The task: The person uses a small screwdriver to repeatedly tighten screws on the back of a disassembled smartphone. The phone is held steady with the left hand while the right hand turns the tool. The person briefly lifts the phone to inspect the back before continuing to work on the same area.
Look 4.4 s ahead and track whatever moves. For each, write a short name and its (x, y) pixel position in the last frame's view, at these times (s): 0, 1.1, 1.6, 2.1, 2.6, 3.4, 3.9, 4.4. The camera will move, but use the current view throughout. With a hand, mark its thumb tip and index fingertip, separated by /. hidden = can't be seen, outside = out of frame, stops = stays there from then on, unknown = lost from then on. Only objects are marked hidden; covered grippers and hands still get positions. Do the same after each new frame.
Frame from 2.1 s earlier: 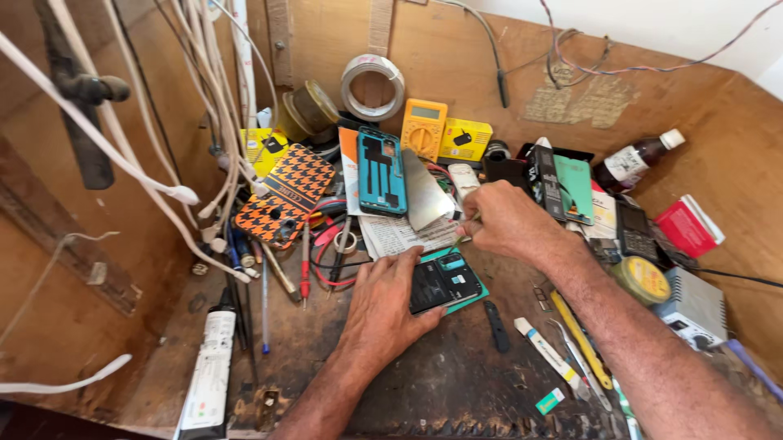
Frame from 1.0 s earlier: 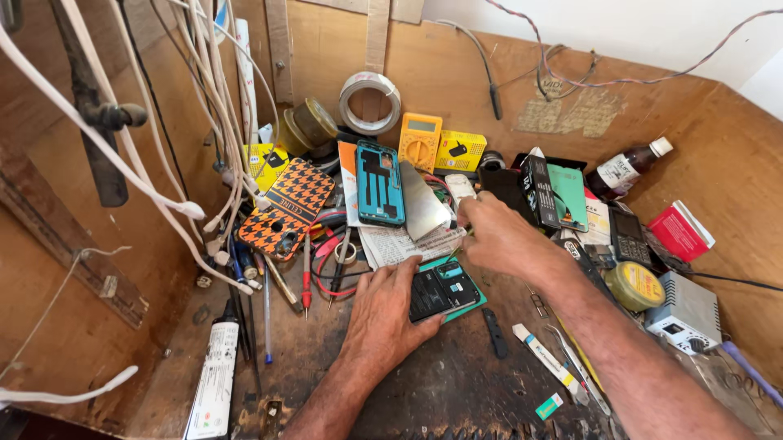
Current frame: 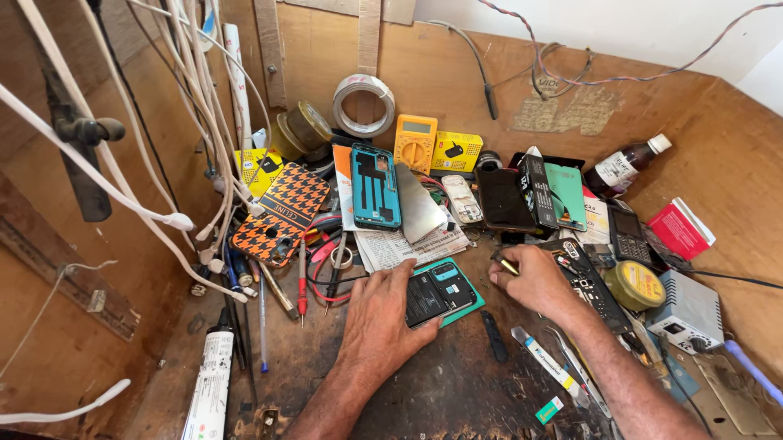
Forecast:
small yellow-green screwdriver: (509, 266) (516, 270) (526, 270) (484, 249) (421, 240) (429, 251) stops
opened black smartphone: (431, 293) (431, 295) (422, 286) (431, 300) (406, 308) stops
left hand: (437, 326)/(408, 259) (437, 326)/(408, 258) (430, 315)/(393, 250) (436, 300)/(404, 261) (356, 199)/(342, 208) (346, 220)/(344, 217) (346, 228)/(344, 225) (342, 216)/(339, 217)
right hand: (496, 277)/(496, 271) (497, 273)/(503, 267) (508, 273)/(519, 257) (465, 253)/(470, 253) (404, 245)/(418, 250) (409, 255)/(421, 264) stops

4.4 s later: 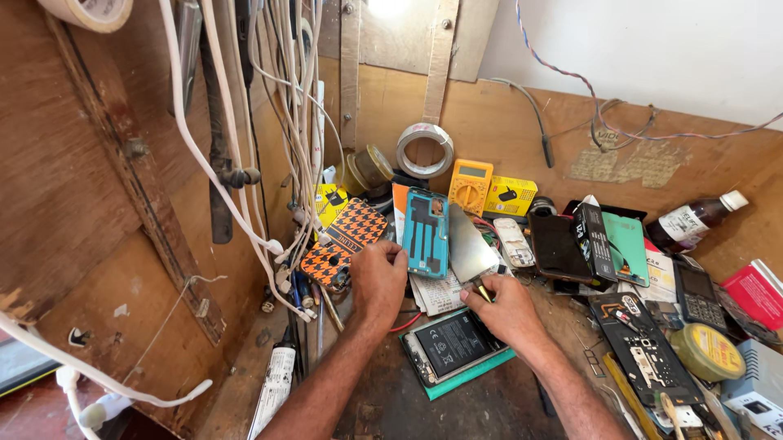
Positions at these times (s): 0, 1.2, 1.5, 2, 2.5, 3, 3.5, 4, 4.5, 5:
small yellow-green screwdriver: (485, 292) (550, 304) (564, 321) (560, 331) (558, 334) (557, 335) (557, 335) (555, 335) (556, 336) (541, 351)
opened black smartphone: (455, 343) (472, 331) (477, 339) (475, 334) (478, 329) (479, 325) (479, 324) (475, 328) stops
teal phone back cover: (426, 233) (442, 239) stops
green rectangular pad: (469, 367) (469, 367) (469, 367) (469, 367) (469, 367) (469, 367) (469, 367) (469, 367) (469, 367) (500, 355)
left hand: (405, 250)/(401, 251) (487, 370)/(461, 302) (483, 381)/(463, 303) (478, 370)/(458, 303) (482, 367)/(459, 301) (483, 362)/(459, 300) (482, 363)/(458, 299) (481, 364)/(458, 303) (481, 368)/(456, 298) (481, 379)/(450, 311)
right hand: (464, 294)/(476, 302) (532, 304)/(530, 315) (548, 321)/(547, 332) (541, 332)/(541, 337) (541, 336)/(541, 340) (539, 335)/(540, 341) (539, 336)/(538, 342) (537, 337)/(538, 342) (538, 338)/(539, 341) (520, 353)/(529, 360)

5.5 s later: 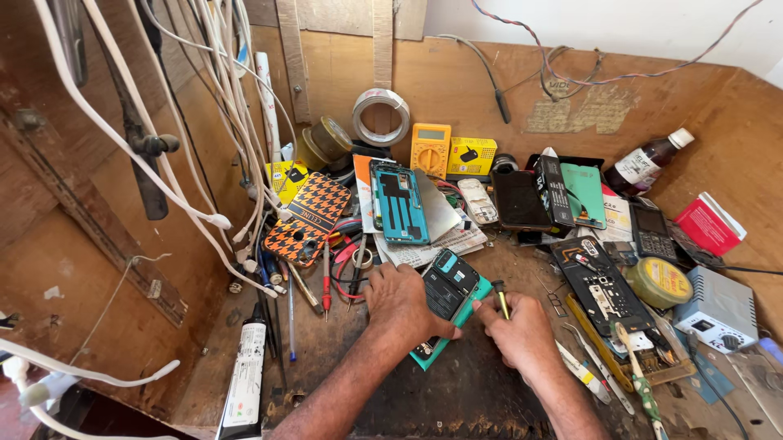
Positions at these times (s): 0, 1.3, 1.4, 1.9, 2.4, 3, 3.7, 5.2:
small yellow-green screwdriver: (503, 303) (504, 306) (503, 304) (487, 297) (487, 323) (531, 319) (538, 287) (463, 251)
opened black smartphone: (442, 297) (446, 318) (445, 318) (436, 317) (428, 310) (430, 297) (439, 289) (425, 293)
green rectangular pad: (459, 312) (471, 319) (471, 318) (459, 320) (438, 335) (449, 310) stops
left hand: (454, 337)/(402, 282) (447, 327)/(425, 315) (446, 326)/(424, 315) (430, 318)/(412, 314) (408, 299)/(404, 286) (432, 315)/(409, 272) (439, 320)/(419, 259) (433, 322)/(403, 258)
right hand: (478, 305)/(483, 316) (478, 306)/(480, 305) (475, 304)/(477, 304) (460, 304)/(464, 298) (456, 321)/(469, 315) (502, 332)/(526, 327) (515, 292)/(535, 289) (448, 259)/(467, 223)

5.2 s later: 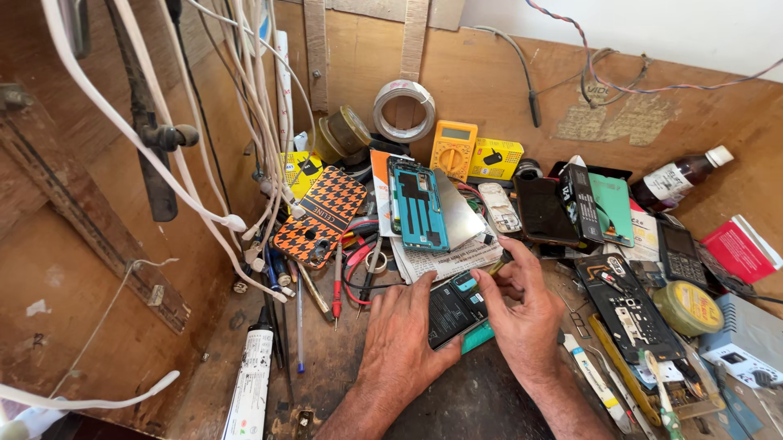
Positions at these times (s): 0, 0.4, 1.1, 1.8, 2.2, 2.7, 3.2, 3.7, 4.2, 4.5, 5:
right hand: (477, 275)/(502, 238) (477, 278)/(493, 236) (485, 263)/(493, 230) (490, 260)/(499, 225) (482, 268)/(496, 227) (502, 271)/(524, 227) (502, 269)/(531, 228) (487, 267)/(508, 229) (487, 264)/(507, 226) (491, 262)/(507, 226) (499, 252)/(508, 221)

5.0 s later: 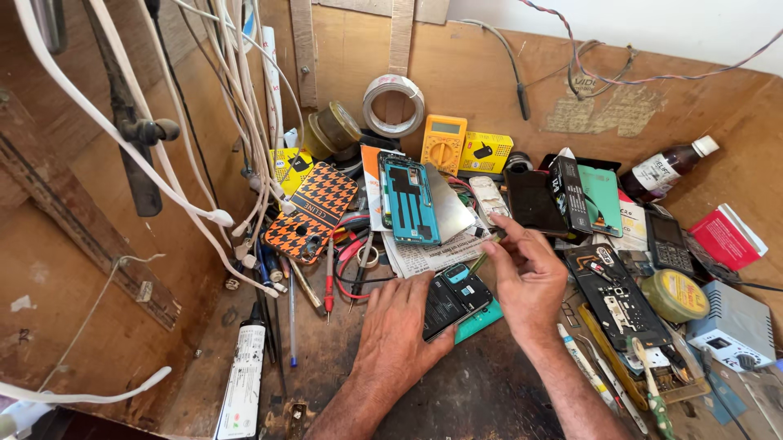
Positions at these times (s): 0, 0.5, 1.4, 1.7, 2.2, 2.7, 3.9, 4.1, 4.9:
small yellow-green screwdriver: (485, 254) (486, 243) (501, 251) (497, 251) (492, 246) (489, 246) (489, 248) (489, 251) (493, 246)
right hand: (485, 245)/(494, 214) (472, 252)/(493, 210) (497, 252)/(525, 213) (492, 253)/(513, 216) (483, 252)/(503, 207) (487, 252)/(496, 216) stops

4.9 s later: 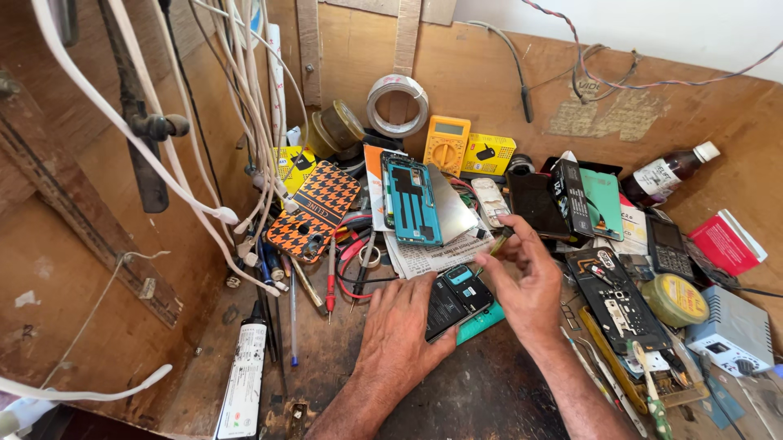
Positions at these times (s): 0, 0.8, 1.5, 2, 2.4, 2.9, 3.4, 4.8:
small yellow-green screwdriver: (495, 247) (491, 249) (492, 251) (493, 250) (493, 245) (493, 244) (494, 248) (521, 273)
right hand: (481, 260)/(500, 219) (482, 253)/(495, 216) (486, 251)/(497, 215) (489, 252)/(499, 216) (478, 251)/(497, 212) (478, 254)/(497, 212) (492, 252)/(503, 211) (516, 276)/(538, 234)

